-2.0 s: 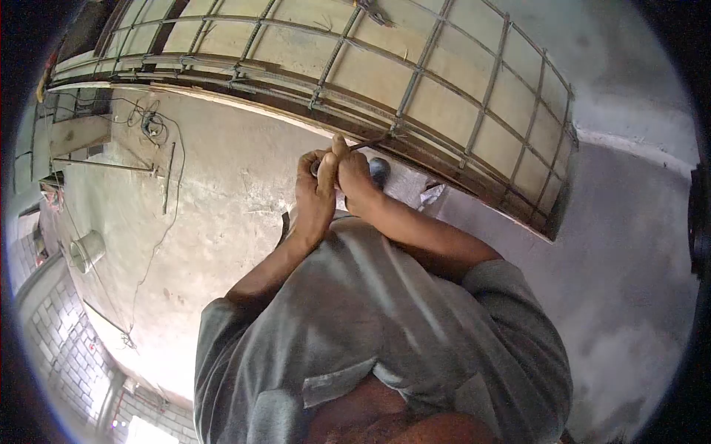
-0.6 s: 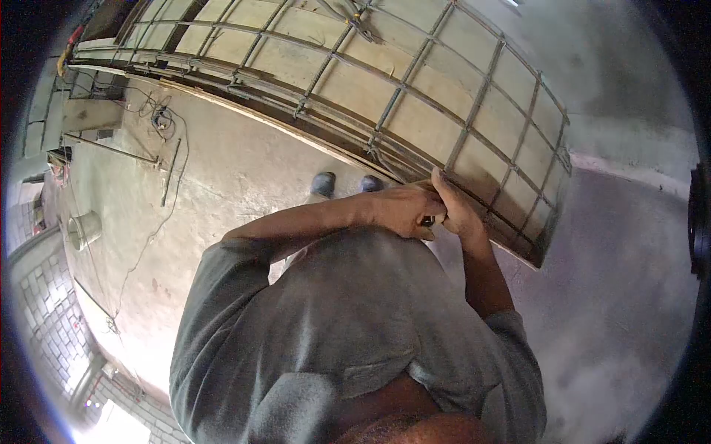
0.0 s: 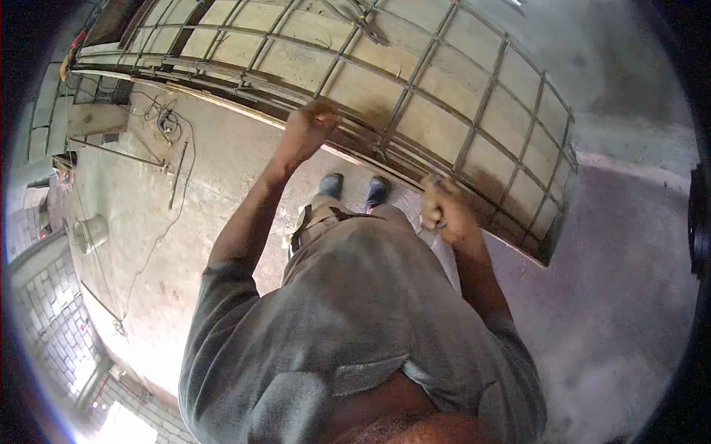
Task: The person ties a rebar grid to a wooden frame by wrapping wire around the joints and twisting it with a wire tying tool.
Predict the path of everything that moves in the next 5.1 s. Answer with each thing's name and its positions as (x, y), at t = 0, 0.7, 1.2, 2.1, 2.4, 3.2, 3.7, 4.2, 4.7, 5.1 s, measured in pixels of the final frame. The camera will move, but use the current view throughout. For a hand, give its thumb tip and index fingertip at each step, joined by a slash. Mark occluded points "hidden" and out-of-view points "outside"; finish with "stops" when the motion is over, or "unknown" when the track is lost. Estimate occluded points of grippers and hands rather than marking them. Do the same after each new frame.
metal wire tying hook: (431, 186) (495, 213) (510, 175) (406, 107) (403, 123) (419, 112) (423, 79) (412, 88) (374, 106) (379, 108)
short piece of tie wire: hidden hidden hidden (383, 130) (387, 141) (395, 139) (402, 108) (398, 105) (386, 124) (387, 126)
left hand: (338, 115)/(336, 114) (332, 37)/(322, 30) (366, 118)/(379, 114) (366, 121)/(375, 127) (384, 150)/(386, 144) (385, 137)/(387, 132) (385, 117)/(382, 111) (377, 112)/(378, 107) (385, 109)/(381, 110) (316, 86)/(318, 91)
right hand: (423, 187)/(415, 192) (491, 218)/(485, 222) (489, 187)/(482, 181) (396, 120)/(388, 137) (398, 138)/(404, 154) (408, 132)/(426, 144) (415, 103)/(435, 108) (412, 104)/(427, 110) (393, 119)/(400, 115) (395, 115)/(398, 110)

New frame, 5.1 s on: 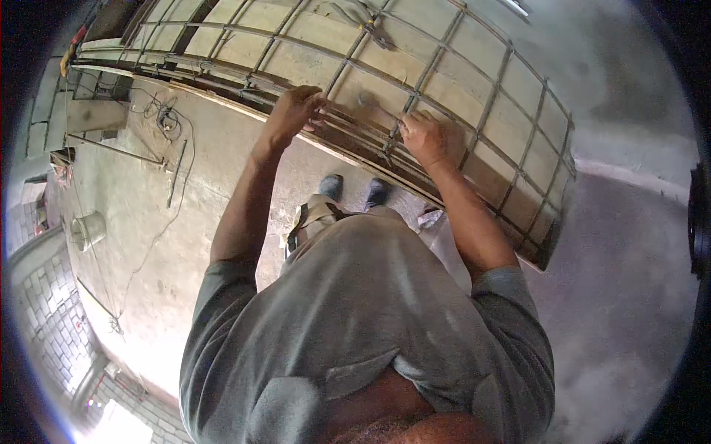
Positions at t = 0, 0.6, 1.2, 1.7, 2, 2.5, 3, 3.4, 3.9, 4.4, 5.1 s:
metal wire tying hook: (386, 114) (372, 118) (364, 120) (368, 116) (379, 134) (437, 164) (417, 149) (420, 157) (397, 179) (412, 170) (414, 167)
short piece of tie wire: (393, 132) hidden hidden hidden (394, 142) (396, 141) (390, 139) (391, 139) (391, 148) (389, 147) (388, 143)
left hand: (325, 91)/(327, 95) (358, 137)/(357, 118) (386, 148)/(387, 137) (388, 152)/(388, 139) (387, 142)/(390, 124) (391, 138)/(387, 132) (381, 135)/(388, 130) (388, 143)/(404, 139) (386, 153)/(401, 147) (391, 147)/(403, 140) (392, 146)/(401, 139)
right hand: (401, 122)/(405, 116) (391, 116)/(396, 113) (390, 120)/(386, 117) (391, 116)/(387, 115) (392, 145)/(401, 141) (454, 177)/(450, 161) (439, 150)/(441, 149) (433, 177)/(434, 171) (397, 192)/(400, 187) (425, 187)/(426, 179) (427, 182)/(431, 178)

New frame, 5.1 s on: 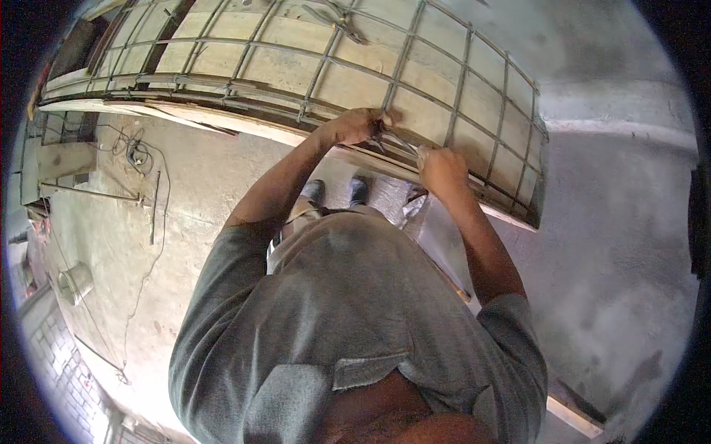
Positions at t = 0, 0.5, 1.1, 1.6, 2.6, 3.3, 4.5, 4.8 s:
metal wire tying hook: (409, 148) (394, 159) (385, 162) (380, 149) (400, 158) (371, 106) (396, 105) (400, 104)
left hand: (385, 131)/(392, 124) (386, 137)/(399, 131) (383, 137)/(388, 128) (375, 142)/(381, 134) (328, 108)/(340, 91) (331, 109)/(334, 95) (314, 93)/(307, 91) (312, 93)/(306, 91)
right hand: (424, 159)/(426, 156) (398, 171)/(403, 173) (379, 171)/(386, 177) (373, 146)/(377, 157) (412, 166)/(404, 176) (374, 98)/(382, 87) (400, 82)/(404, 68) (406, 82)/(411, 67)

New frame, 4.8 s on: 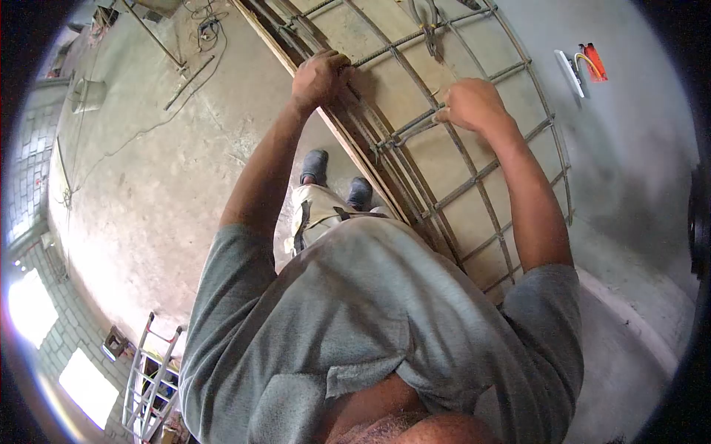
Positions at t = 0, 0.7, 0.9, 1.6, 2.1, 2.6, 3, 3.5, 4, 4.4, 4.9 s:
metal wire tying hook: (422, 129) (430, 130) (428, 142) (380, 179) (324, 127) (367, 165) (415, 169) (419, 175) (444, 154) (418, 174) (454, 154)
left hand: (350, 66)/(347, 61) (345, 65)/(343, 61) (345, 64)/(342, 61) (351, 65)/(347, 61) (289, 70)/(288, 68) (325, 64)/(325, 47) (341, 76)/(343, 55) (346, 78)/(348, 57) stops
right hand: (442, 113)/(458, 103) (438, 130)/(452, 118) (446, 145)/(458, 134) (372, 189)/(371, 208) (334, 110)/(330, 116) (360, 173)/(367, 178) (424, 175)/(434, 181) (437, 181)/(438, 184) (433, 173)/(438, 180) (430, 175)/(433, 186) (440, 176)/(442, 185)

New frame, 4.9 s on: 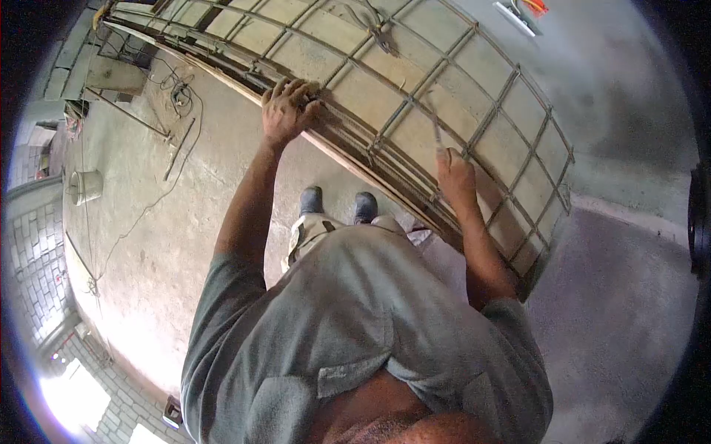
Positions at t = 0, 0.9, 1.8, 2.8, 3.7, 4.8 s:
metal wire tying hook: (437, 133) (326, 102) outside (231, 66) (223, 147) (200, 147)
left hand: (319, 100)/(314, 81) (249, 231)/(245, 228) (123, 64)/(126, 63) (171, 7)/(171, 7) (195, 6)/(191, 6) (190, 147)/(196, 144)
right hand: (430, 157)/(436, 165) (316, 115)/(333, 116) (276, 4)/(285, 15) (217, 78)/(218, 83) (213, 144)/(212, 147) (184, 148)/(192, 147)

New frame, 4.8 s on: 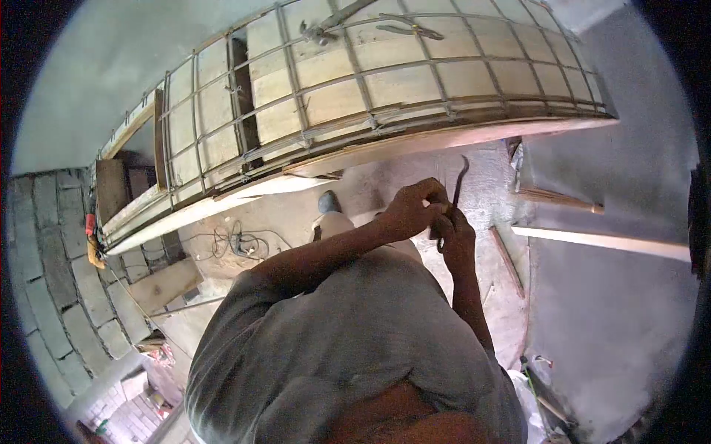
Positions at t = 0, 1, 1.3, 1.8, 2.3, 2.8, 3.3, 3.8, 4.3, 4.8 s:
metal wire tying hook: (457, 194) (562, 149) (573, 130) (581, 85) (570, 96) (550, 92) (541, 88) (548, 82) (560, 100) (588, 118)
short piece of tie wire: (443, 191) (555, 151) (561, 130) (574, 88) (563, 100) (554, 101) (554, 101) (547, 106) stops
left hand: (443, 206)/(440, 201) (556, 128)/(553, 137) (560, 112)/(558, 118) (570, 83)/(569, 73) (539, 103)/(531, 97) (544, 109)/(537, 106) (551, 104)/(549, 97) (541, 113)/(537, 107) (545, 110)/(545, 101) (546, 110)/(546, 101)
right hand: (444, 209)/(437, 207) (558, 156)/(557, 167) (565, 134)/(563, 144) (579, 95)/(581, 100) (576, 103)/(576, 101) (562, 97)/(561, 97) (552, 99)/(554, 94) (556, 93)/(555, 92) (567, 111)/(567, 110) (600, 122)/(592, 115)

